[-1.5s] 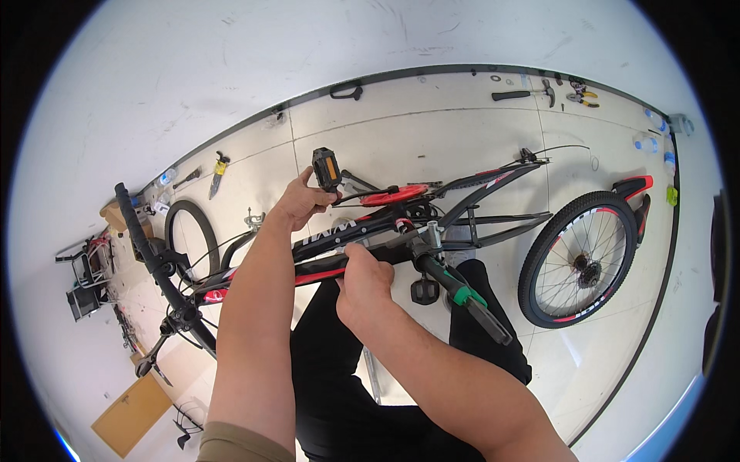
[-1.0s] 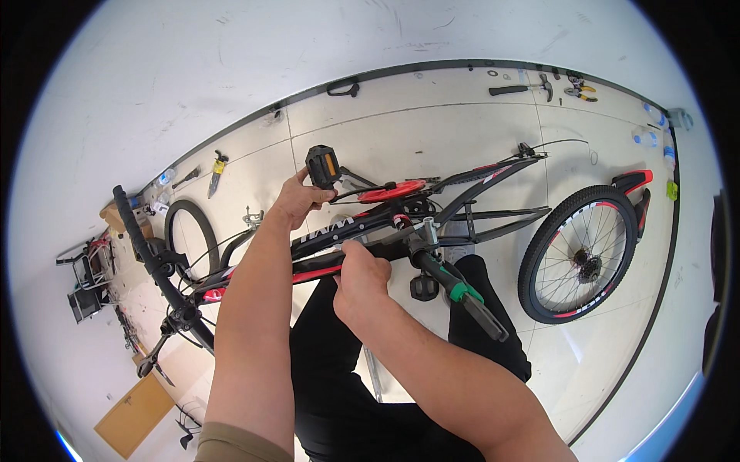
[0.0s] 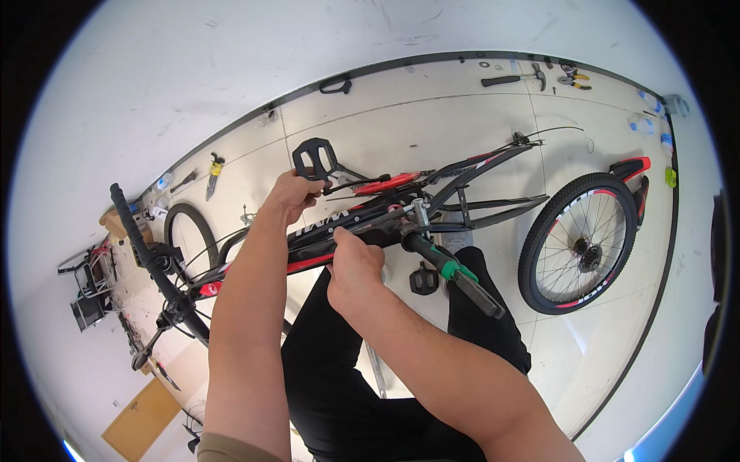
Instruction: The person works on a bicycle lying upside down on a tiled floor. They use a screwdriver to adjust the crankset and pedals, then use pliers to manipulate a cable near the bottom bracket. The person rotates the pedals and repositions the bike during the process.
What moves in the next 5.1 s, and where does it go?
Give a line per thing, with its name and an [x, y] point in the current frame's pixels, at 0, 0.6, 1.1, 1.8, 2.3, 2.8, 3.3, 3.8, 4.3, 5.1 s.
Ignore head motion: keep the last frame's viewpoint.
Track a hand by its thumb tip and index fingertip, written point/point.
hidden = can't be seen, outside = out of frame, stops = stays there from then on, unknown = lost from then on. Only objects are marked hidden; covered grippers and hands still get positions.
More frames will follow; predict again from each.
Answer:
black and red bicycle frame: [369, 219] [369, 219] [370, 219] [361, 224] [359, 222] stops
left hand: [324, 185]/[321, 175] [328, 187]/[317, 174] [331, 182]/[323, 174] [310, 188]/[307, 173] [313, 185]/[306, 171] [308, 183]/[301, 182] [311, 182]/[310, 179] [311, 183]/[301, 171] [313, 182]/[306, 170] [319, 181]/[302, 176]
right hand: [338, 232]/[354, 241] [338, 232]/[351, 244] [334, 226]/[345, 242] [329, 228]/[337, 249] [329, 230]/[327, 248] [323, 227]/[321, 244] [316, 226]/[327, 245] [317, 227]/[328, 244] [318, 227]/[328, 245] [329, 226]/[327, 243]

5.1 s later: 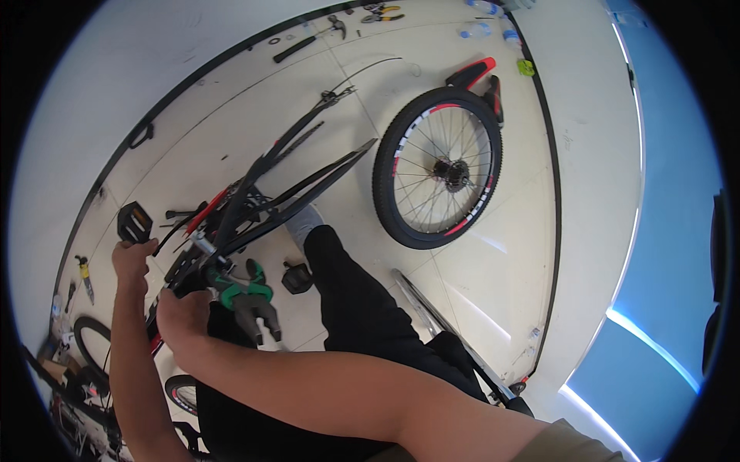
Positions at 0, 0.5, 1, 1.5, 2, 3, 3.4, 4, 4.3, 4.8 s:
black pedal with orange reflectors: [134, 223] [140, 223] [140, 223] [140, 222] [139, 222] [138, 223] [138, 223] [137, 223] [140, 219] [168, 236]
left hand: [153, 242]/[139, 245] [154, 252]/[151, 245] [156, 244]/[164, 240] [157, 244]/[159, 243] [155, 243]/[157, 240] [160, 241]/[150, 238] [156, 240]/[153, 229] [159, 243]/[145, 239] [157, 239]/[143, 238] [119, 240]/[116, 244]
right hand: [168, 287]/[180, 301] [174, 288]/[203, 296] stops

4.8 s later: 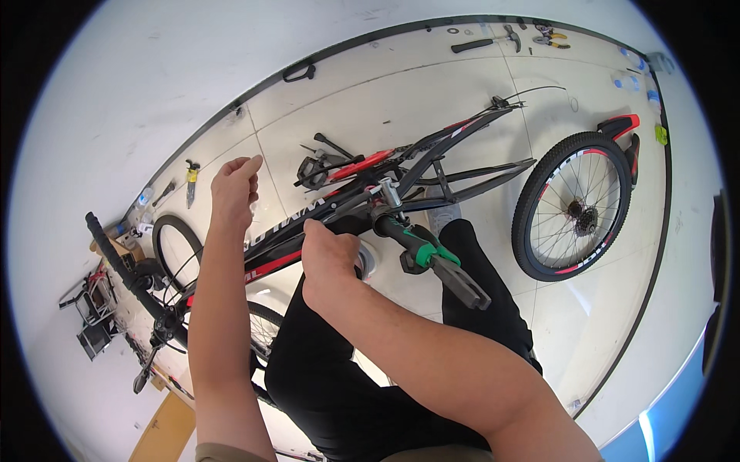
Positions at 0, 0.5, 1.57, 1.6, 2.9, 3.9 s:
black and red bicycle frame: [345, 203] [346, 206] [296, 258] [300, 255] [321, 242] [306, 246]
left hand: [260, 158]/[252, 160] [261, 235]/[244, 224] [259, 347]/[254, 345] [259, 344]/[254, 343] [234, 348]/[241, 333] [237, 355]/[240, 337]
right hand: [313, 227]/[337, 242] [314, 217]/[328, 223] [379, 258]/[384, 230] [385, 265]/[390, 234] [592, 411]/[598, 394] [548, 405]/[557, 382]

